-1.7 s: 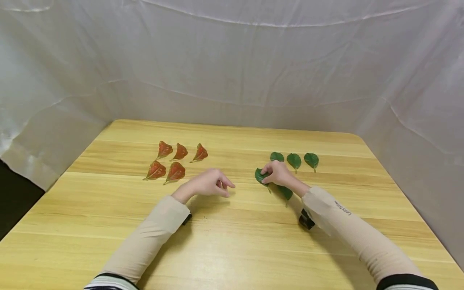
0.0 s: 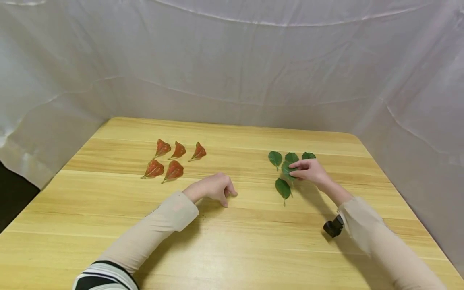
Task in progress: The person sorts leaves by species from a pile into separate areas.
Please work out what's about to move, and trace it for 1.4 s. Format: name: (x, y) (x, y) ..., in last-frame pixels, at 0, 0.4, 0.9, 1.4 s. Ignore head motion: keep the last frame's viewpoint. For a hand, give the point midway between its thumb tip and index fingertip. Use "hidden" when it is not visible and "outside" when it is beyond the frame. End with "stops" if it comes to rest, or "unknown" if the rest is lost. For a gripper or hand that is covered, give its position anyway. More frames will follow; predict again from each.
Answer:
green leaf: (289, 170) (299, 178) (302, 186) (301, 186)
right hand: (291, 171) (302, 178) (304, 186) (302, 185)

